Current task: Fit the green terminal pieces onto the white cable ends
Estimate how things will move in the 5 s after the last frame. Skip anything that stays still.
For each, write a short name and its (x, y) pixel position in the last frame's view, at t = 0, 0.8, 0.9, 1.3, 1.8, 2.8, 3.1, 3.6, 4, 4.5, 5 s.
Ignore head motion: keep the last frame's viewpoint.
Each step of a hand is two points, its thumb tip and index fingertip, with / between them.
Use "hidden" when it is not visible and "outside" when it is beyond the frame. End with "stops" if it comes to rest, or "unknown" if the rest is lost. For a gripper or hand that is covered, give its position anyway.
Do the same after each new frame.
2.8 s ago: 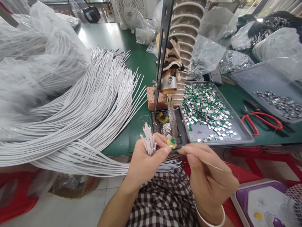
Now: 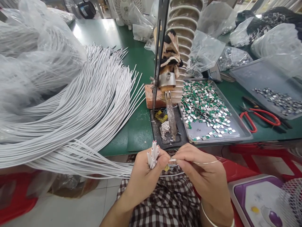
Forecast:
bundle of white cables: (153, 156) (158, 158) (156, 156) (155, 150) (154, 148) (151, 146) (158, 146) (152, 139) (150, 134) (156, 147) (157, 164)
thin solder wire: (203, 163) (204, 152) (204, 151) (205, 146) (206, 154) (206, 159) (203, 150) (202, 154) (200, 156) (205, 154) (198, 176)
green terminal piece: hidden (192, 125) (192, 124) (182, 142) (176, 143) (175, 143) (177, 144) (174, 140) (174, 139) (176, 146) (175, 154)
left hand: (143, 155)/(141, 169) (149, 158)/(150, 158) (146, 156)/(147, 158) (142, 147)/(144, 156) (142, 146)/(146, 154) (142, 146)/(144, 154) (146, 149)/(145, 157) (145, 144)/(141, 152) (145, 143)/(141, 150) (148, 150)/(144, 158) (146, 169)/(141, 147)
right hand: (153, 161)/(148, 163) (167, 126)/(163, 124) (170, 125)/(166, 124) (162, 138)/(160, 138) (153, 149)/(153, 147) (164, 150)/(157, 151) (154, 145)/(152, 147) (161, 149)/(158, 144) (157, 148)/(156, 144) (157, 148)/(154, 142) (143, 167)/(143, 167)

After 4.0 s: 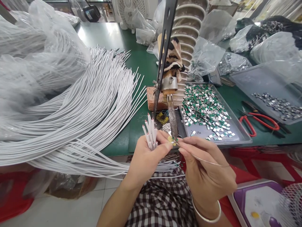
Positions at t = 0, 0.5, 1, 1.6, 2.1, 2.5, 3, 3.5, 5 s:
bundle of white cables: (151, 136) (157, 149) (157, 166) (156, 165) (153, 161) (157, 165) (154, 153) (153, 150) (137, 176)
thin solder wire: (201, 159) (205, 157) (198, 178) (200, 168) (200, 165) (197, 157) (212, 148) (202, 152) (199, 151)
green terminal piece: (175, 141) (177, 149) (175, 156) (174, 166) (174, 162) (177, 166) hidden hidden hidden
green terminal piece: hidden hidden hidden hidden hidden hidden (191, 140) (175, 144) (174, 172)
silver lump of solder waste: (166, 127) (166, 127) (166, 127) (166, 127) (166, 127) (166, 127) (166, 127) (166, 127) (172, 143)
left hand: (147, 144)/(142, 151) (148, 151)/(145, 160) (146, 171)/(142, 149) (145, 164)/(144, 173) (147, 161)/(145, 165) (150, 164)/(146, 165) (144, 151)/(146, 157) (144, 148)/(148, 154) (136, 171)/(138, 181)
right hand: (158, 150)/(157, 145) (157, 150)/(155, 144) (144, 169)/(144, 169) (153, 164)/(150, 168) (152, 162)/(147, 163) (159, 156)/(153, 164) (166, 134)/(164, 136) (152, 147)/(152, 148) (154, 150)/(151, 161)

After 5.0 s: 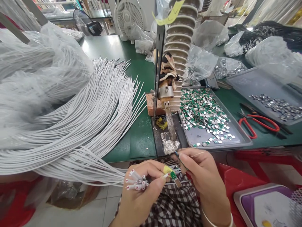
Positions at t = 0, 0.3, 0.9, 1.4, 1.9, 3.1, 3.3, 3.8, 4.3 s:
bundle of white cables: (137, 182) (139, 176) (152, 154) (150, 152) (149, 149) (148, 144) (148, 147) (142, 156) (156, 169)
thin solder wire: (197, 154) (213, 167) (212, 155) (219, 158) (205, 163) (203, 164) (200, 162) (206, 162) (202, 173)
green terminal piece: (174, 176) (174, 171) (176, 152) (175, 149) (174, 144) (172, 144) (170, 145) (177, 156) (172, 169)
silver lump of solder waste: (170, 147) (182, 145) hidden hidden hidden hidden hidden hidden hidden
left hand: (137, 176)/(139, 186) (137, 172)/(140, 180) (143, 154)/(146, 163) (143, 151)/(146, 159) (142, 149)/(147, 157) (145, 149)/(144, 157) (144, 152)/(141, 160) (135, 153)/(142, 163) (149, 174)/(150, 170)
right hand: (154, 155)/(151, 165) (159, 157)/(160, 158) (169, 151)/(164, 143) (171, 155)/(165, 148) (157, 155)/(155, 151) (158, 155)/(156, 150) (158, 158)/(157, 152) (159, 160)/(161, 159) (148, 169)/(147, 169)

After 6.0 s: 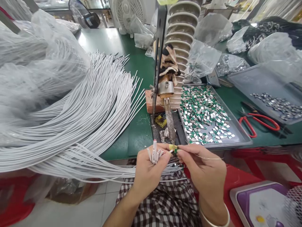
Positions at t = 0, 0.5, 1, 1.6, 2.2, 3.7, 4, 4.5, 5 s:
bundle of white cables: (155, 154) (154, 155) (152, 150) (150, 152) (155, 149) (152, 145) (150, 143) (159, 155) (166, 169)
thin solder wire: (208, 158) (201, 166) (205, 164) (204, 164) (205, 159) (202, 162) (201, 165) (207, 161) (204, 176)
green terminal piece: (176, 151) (174, 150) (175, 148) (174, 150) (176, 147) (174, 144) (173, 143) (177, 151) (176, 156)
left hand: (142, 152)/(145, 160) (141, 152)/(145, 159) (140, 149)/(143, 158) (139, 150)/(141, 161) (140, 148)/(140, 158) (143, 149)/(141, 158) (142, 146)/(140, 157) (146, 156)/(146, 164) (150, 168)/(145, 179)
right hand: (155, 151)/(154, 150) (152, 153)/(152, 151) (157, 155)/(157, 150) (159, 156)/(157, 153) (158, 153)/(154, 146) (159, 154)/(158, 149) (156, 154)/(155, 149) (156, 153)/(155, 150) (149, 170)/(148, 168)

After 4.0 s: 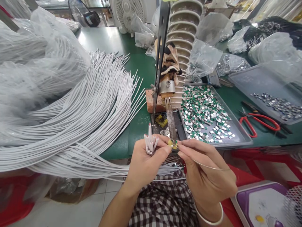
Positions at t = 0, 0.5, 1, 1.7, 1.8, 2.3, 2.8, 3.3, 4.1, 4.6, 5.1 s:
bundle of white cables: (151, 143) (160, 155) (167, 169) (161, 169) (160, 167) (155, 171) (156, 165) (155, 157) (154, 155) (154, 149) (159, 154)
thin solder wire: (203, 165) (209, 161) (205, 176) (204, 172) (202, 169) (202, 165) (203, 161) (203, 157) (207, 164) (204, 161) (202, 153)
green terminal piece: (174, 143) (177, 151) (177, 156) (177, 165) (176, 165) hidden hidden hidden hidden hidden hidden
green terminal piece: hidden hidden hidden hidden hidden hidden (193, 155) (176, 150) (176, 149) (176, 144) (177, 147)
left hand: (143, 146)/(140, 156) (147, 155)/(146, 164) (151, 168)/(145, 179) (145, 162)/(141, 177) (146, 163)/(143, 174) (145, 163)/(147, 167) (142, 157)/(144, 169) (141, 152)/(146, 162) (142, 152)/(147, 161) (143, 146)/(146, 156) (146, 152)/(147, 160)
right hand: (156, 154)/(156, 148) (157, 153)/(156, 150) (150, 170)/(149, 167) (154, 164)/(150, 163) (154, 165)/(149, 166) (166, 132)/(168, 134) (164, 146)/(165, 150) (154, 152)/(155, 152) (164, 155)/(158, 146) (155, 151)/(155, 147) (157, 150)/(155, 154)

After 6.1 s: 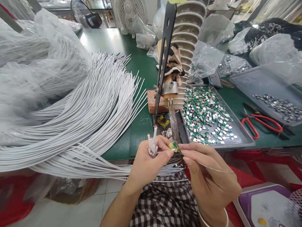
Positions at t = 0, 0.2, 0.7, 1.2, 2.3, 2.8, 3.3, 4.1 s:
bundle of white cables: (153, 145) (156, 149) (152, 144) (158, 154) (158, 167) (156, 161) (156, 154) (151, 148)
thin solder wire: (206, 166) (212, 162) (206, 168) (211, 165) (209, 173) (208, 165) (208, 157) (206, 162)
green terminal piece: (175, 146) (178, 149) (177, 145) (180, 152) (177, 167) hidden hidden hidden
left hand: (147, 150)/(143, 159) (147, 153)/(144, 162) (147, 148)/(143, 157) (149, 156)/(145, 165) (147, 162)/(149, 175) (150, 162)/(151, 162) (145, 152)/(148, 160) (145, 147)/(149, 156)
right hand: (161, 158)/(160, 153) (166, 154)/(159, 146) (161, 154)/(160, 149) (160, 155)/(159, 148) (155, 166)/(153, 167) (167, 128)/(167, 129) (157, 151)/(154, 150) (160, 153)/(159, 149)

